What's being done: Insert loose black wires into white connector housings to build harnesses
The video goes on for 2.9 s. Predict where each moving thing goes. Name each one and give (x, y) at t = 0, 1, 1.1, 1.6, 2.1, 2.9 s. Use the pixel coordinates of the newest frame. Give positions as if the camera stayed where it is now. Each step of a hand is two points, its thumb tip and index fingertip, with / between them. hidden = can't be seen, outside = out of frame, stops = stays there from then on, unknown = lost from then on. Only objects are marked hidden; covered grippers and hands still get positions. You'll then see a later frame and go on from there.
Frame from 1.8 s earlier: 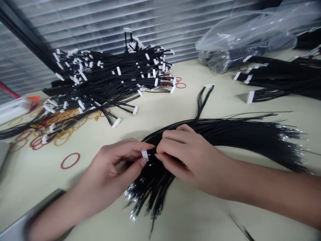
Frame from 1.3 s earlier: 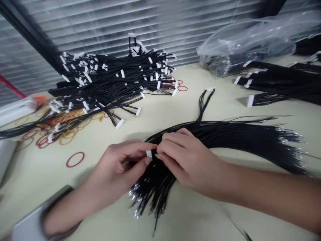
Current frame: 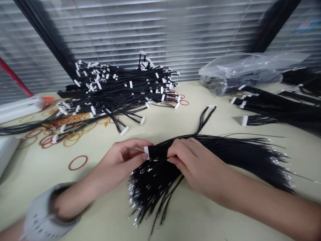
left hand: (151, 153)/(155, 147) (152, 157)/(157, 149) (152, 158)/(156, 151) (152, 158)/(157, 148) (153, 164)/(160, 154) (153, 163)/(159, 153)
right hand: (174, 156)/(172, 163) (172, 150)/(174, 157) (171, 151)/(174, 158) (171, 155)/(174, 162) (171, 153)/(173, 160) (177, 156)/(169, 159)

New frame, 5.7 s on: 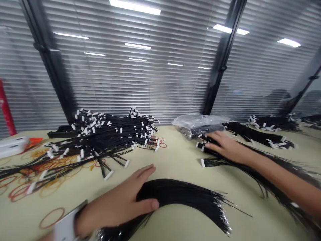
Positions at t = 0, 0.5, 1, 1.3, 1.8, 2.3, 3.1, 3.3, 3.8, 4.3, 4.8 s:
black wire harness with white connectors: hidden hidden hidden hidden hidden (109, 148) (121, 155) (124, 153) (123, 154) (108, 158) (105, 165)
left hand: (150, 203)/(153, 167) outside/(141, 228) (112, 199)/(126, 180) (98, 174)/(111, 169) (99, 172)/(102, 171) (102, 173)/(102, 170) (101, 145)/(96, 130) (99, 134)/(98, 126) (97, 144)/(96, 144) (96, 142)/(95, 139) (99, 134)/(96, 132)
right hand: (208, 145)/(206, 136) (214, 189)/(210, 177) (193, 185)/(192, 173) (142, 170)/(142, 163) (119, 150)/(123, 147) (136, 134)/(138, 135) (162, 161)/(155, 165) (165, 157)/(155, 159) (152, 156)/(150, 155) (136, 155)/(135, 154) (130, 185)/(125, 185)

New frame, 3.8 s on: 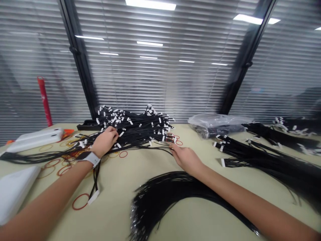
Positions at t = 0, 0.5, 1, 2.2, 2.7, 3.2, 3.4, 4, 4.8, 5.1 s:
black wire harness with white connectors: (145, 147) (135, 149) (131, 155) (178, 167) (182, 167) (183, 170) (182, 170) (183, 170) (185, 171) (185, 171)
left hand: (120, 137)/(119, 137) (119, 135)/(117, 132) (121, 128)/(118, 126) (146, 174)/(146, 173) (149, 179)/(149, 178) (152, 185)/(152, 182) (152, 185)/(152, 181) (152, 188)/(152, 183) (151, 188)/(155, 183) (154, 189)/(156, 185)
right hand: (173, 151)/(170, 150) (160, 148)/(158, 147) (154, 175)/(149, 174) (169, 186)/(165, 191) (163, 180)/(162, 184) (163, 180)/(162, 185) (164, 181)/(163, 187) (163, 182)/(163, 187) (164, 183)/(164, 190) (164, 184)/(164, 190)

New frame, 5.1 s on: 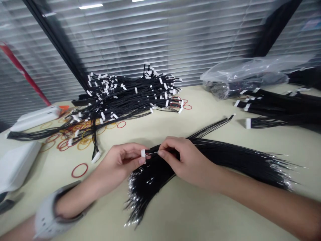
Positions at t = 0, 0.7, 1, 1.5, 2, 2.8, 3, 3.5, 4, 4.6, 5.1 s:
black wire harness with white connectors: (191, 137) (188, 137) (189, 137) (187, 136) (186, 136) (187, 138) (187, 138) (186, 138) (187, 138) (183, 135) (182, 136)
left hand: (149, 158)/(152, 154) (149, 162)/(153, 155) (150, 161)/(154, 156) (151, 165)/(156, 159) (152, 164)/(155, 160) (152, 162)/(156, 156) (152, 162)/(156, 158) (152, 163)/(157, 156) (153, 169)/(158, 165) (146, 153)/(148, 149) (146, 154)/(147, 150)
right hand: (162, 152)/(163, 158) (160, 156)/(159, 161) (159, 156)/(159, 161) (157, 157)/(157, 163) (157, 159)/(158, 167) (159, 155)/(157, 160) (159, 155)/(158, 160) (159, 155)/(158, 160) (160, 158)/(154, 165) (172, 166)/(164, 170) (162, 155)/(164, 160)

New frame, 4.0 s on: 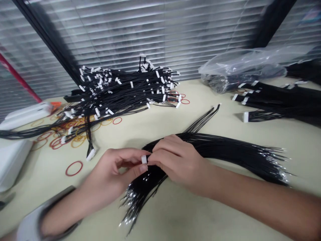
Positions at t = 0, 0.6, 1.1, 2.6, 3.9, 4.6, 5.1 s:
left hand: (149, 165)/(154, 160) (143, 149)/(145, 145) (142, 150)/(143, 146) (142, 150)/(144, 146) (145, 155)/(148, 149) (147, 161)/(150, 153) (145, 151)/(147, 143)
right hand: (157, 154)/(151, 161) (170, 161)/(161, 165) (159, 151)/(161, 155) (160, 150)/(161, 157) (157, 154)/(157, 159) (154, 159)/(154, 163) (155, 157)/(152, 154)

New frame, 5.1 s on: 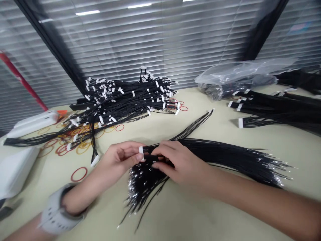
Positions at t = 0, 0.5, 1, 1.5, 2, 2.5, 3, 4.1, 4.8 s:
right hand: (156, 162)/(153, 159) (145, 197)/(147, 184) (157, 155)/(159, 158) (156, 155)/(154, 159) (158, 153)/(150, 151) (162, 149)/(158, 153) (160, 149)/(158, 153) (158, 157)/(157, 160) (159, 160)/(157, 164)

